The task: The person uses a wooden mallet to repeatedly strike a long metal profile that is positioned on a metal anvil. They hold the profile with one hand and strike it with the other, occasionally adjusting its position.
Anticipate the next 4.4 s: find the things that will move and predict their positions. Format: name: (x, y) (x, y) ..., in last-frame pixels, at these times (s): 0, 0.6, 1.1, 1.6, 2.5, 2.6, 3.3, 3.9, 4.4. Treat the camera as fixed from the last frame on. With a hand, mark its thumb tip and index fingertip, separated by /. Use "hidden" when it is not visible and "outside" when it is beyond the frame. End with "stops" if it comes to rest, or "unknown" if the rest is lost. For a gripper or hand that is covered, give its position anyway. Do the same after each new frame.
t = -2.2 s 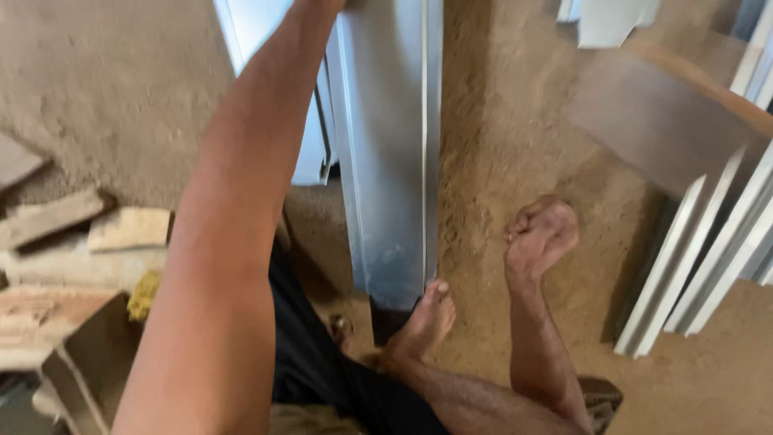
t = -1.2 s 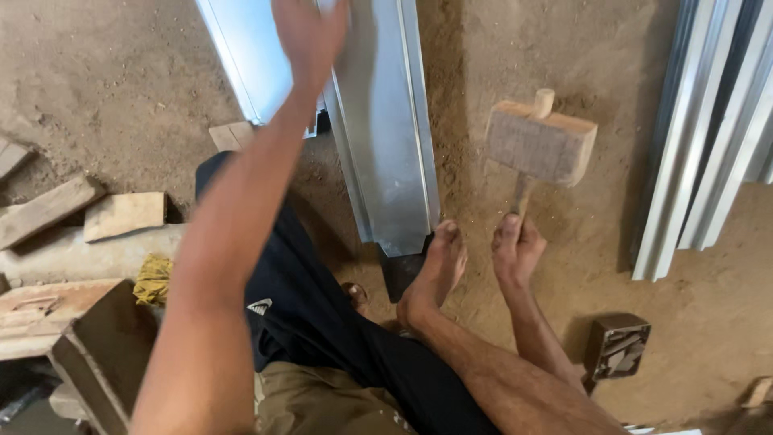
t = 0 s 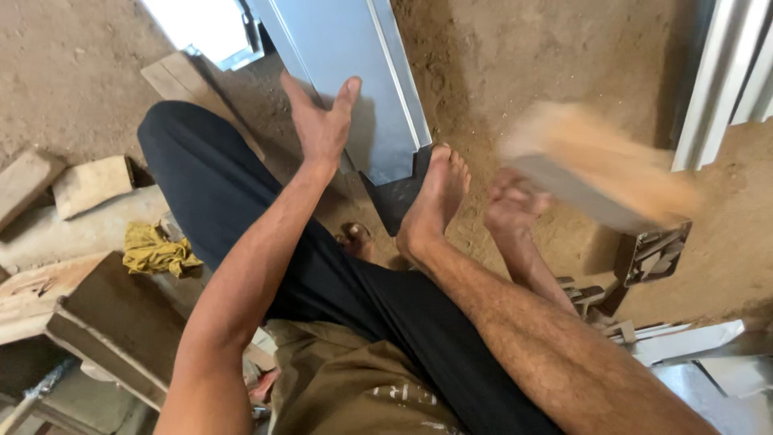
wooden mallet: (598, 169) (531, 70) (543, 67) (543, 67) (536, 57) (552, 40) (482, 98) (526, 16) hidden
long notched sheet-metal profile: (344, 73) (341, 22) outside outside outside outside outside outside outside
left hand: (356, 80)/(303, 60) (320, 56)/(312, 63) unknown
right hand: (515, 160)/(503, 163) (515, 147)/(528, 150) outside (354, 42)/outside (522, 143)/(532, 130) (530, 145)/(539, 137) (503, 151)/(495, 173) (510, 97)/(501, 117) unknown

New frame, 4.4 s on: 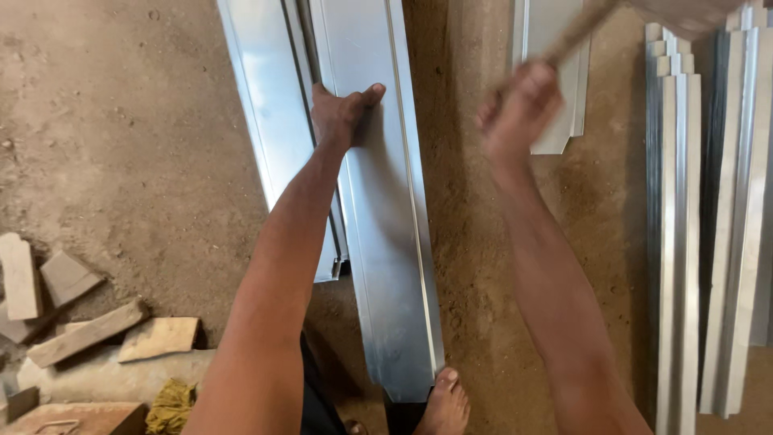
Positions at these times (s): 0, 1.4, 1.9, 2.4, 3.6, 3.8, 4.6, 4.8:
wooden mallet: (670, 12) (633, 98) (615, 137) (529, 259) (528, 220) (501, 273) outside (611, 394)
long notched sheet-metal profile: (377, 169) (387, 209) (389, 224) (392, 240) (393, 265) (392, 262) (398, 303) (396, 300)
left hand: (383, 90)/(322, 94) (385, 92)/(339, 96) unknown
right hand: (536, 76)/(502, 87) (552, 171)/(521, 178) (538, 239)/(514, 244) (509, 314)/(500, 317) (521, 294)/(514, 300) (509, 329)/(500, 328) (549, 397)/(533, 402) (532, 410)/(515, 408)

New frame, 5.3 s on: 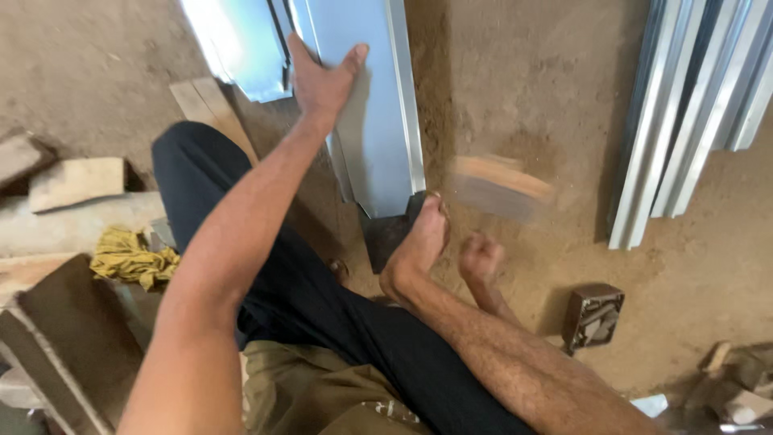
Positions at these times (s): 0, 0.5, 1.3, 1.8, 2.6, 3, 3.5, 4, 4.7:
long notched sheet-metal profile: (366, 85) outside outside outside outside stops
long notched sheet-metal profile: outside outside outside outside outside outside (472, 4) outside outside
left hand: (366, 50)/(308, 36) (321, 90)/(334, 95) (295, 88)/(297, 103) (228, 7)/(200, 8) outside outside outside outside (351, 66)/(305, 44)
right hand: (477, 215)/(466, 235) (483, 226)/(493, 228) (481, 223)/(491, 226) (479, 222)/(489, 227) outside outside (457, 214)/(469, 190) (365, 164)/(406, 122) (472, 240)/(487, 240)

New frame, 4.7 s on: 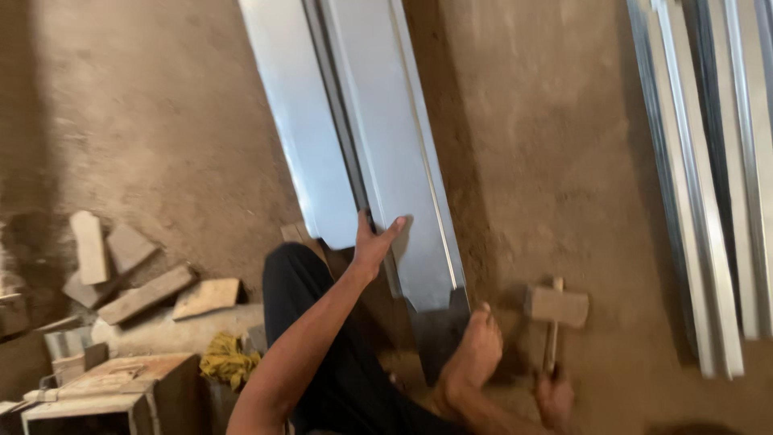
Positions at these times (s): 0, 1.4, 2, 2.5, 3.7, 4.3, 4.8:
wooden mallet: (557, 307) (523, 257) outside outside (628, 139) (610, 243) (542, 251)
long notched sheet-metal profile: (389, 139) (392, 177) (388, 124) (389, 122) (397, 151) (401, 173) (400, 187)
left hand: (404, 214)/(373, 201) (428, 278)/(387, 252) (378, 43)/(334, 60) (377, 42)/(328, 58) (373, 53)/(359, 67) (377, 94)/(347, 101) (408, 195)/(352, 183)
right hand: (532, 364)/(550, 366) (527, 317)/(523, 329) outside/(462, 11) outside (536, 181)/(514, 184) (543, 265)/(530, 263) (541, 311)/(532, 317)

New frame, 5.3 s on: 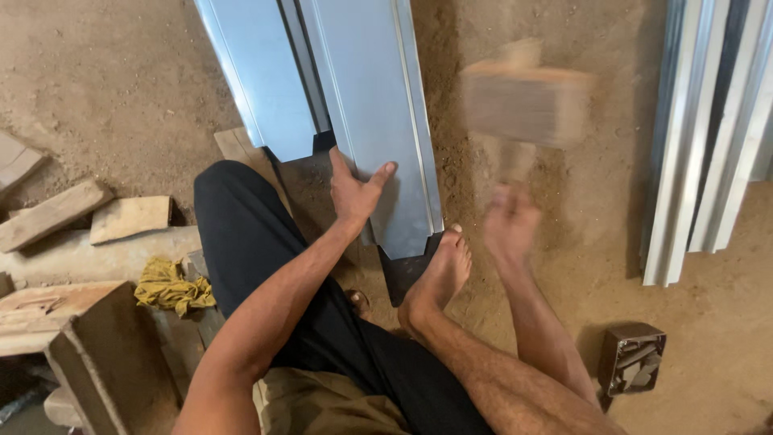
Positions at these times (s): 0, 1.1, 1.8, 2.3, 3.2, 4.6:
wooden mallet: (525, 106) (553, 255) (530, 183) (530, 183) (530, 183) (547, 203)
long notched sheet-metal profile: (372, 115) (377, 137) outside (331, 12) (369, 28) (369, 86)
left hand: (394, 163)/(349, 146) (394, 164)/(348, 146) outside outside (336, 3)/(341, 19) (377, 190)/(360, 166)
right hand: (495, 190)/(494, 185) (501, 267)/(500, 274) (435, 132)/(459, 105) (359, 172)/(431, 95) (402, 152)/(421, 124) (518, 263)/(505, 278)

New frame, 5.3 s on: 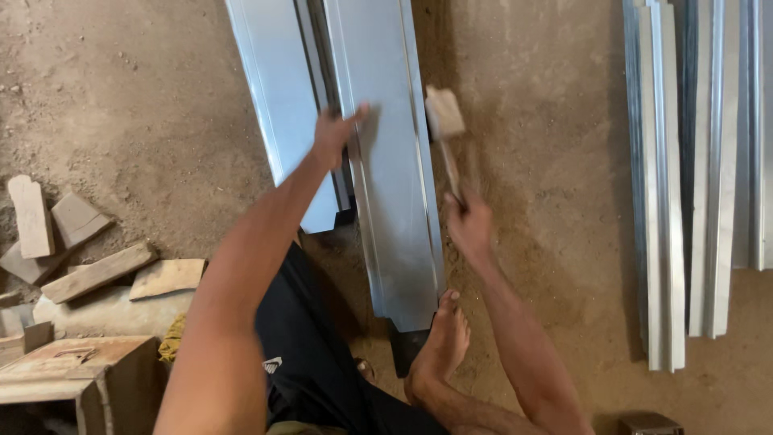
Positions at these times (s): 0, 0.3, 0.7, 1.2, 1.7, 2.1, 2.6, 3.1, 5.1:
wooden mallet: (444, 115) (444, 41) outside outside outside outside outside outside (525, 176)
long notched sheet-metal profile: (389, 145) (381, 137) (377, 123) (375, 127) (377, 124) (375, 121) (375, 121) (376, 128) hidden
left hand: (370, 104)/(346, 109) outside/(315, 6) outside/(325, 16) (360, 3)/(313, 20) outside/(322, 16) outside/(316, 15) (361, 1)/(321, 19) outside/(314, 14) unknown
right hand: (452, 195)/(460, 181) (453, 130)/(463, 113) outside outside outside outside outside outside/(457, 29) (526, 247)/(512, 258)

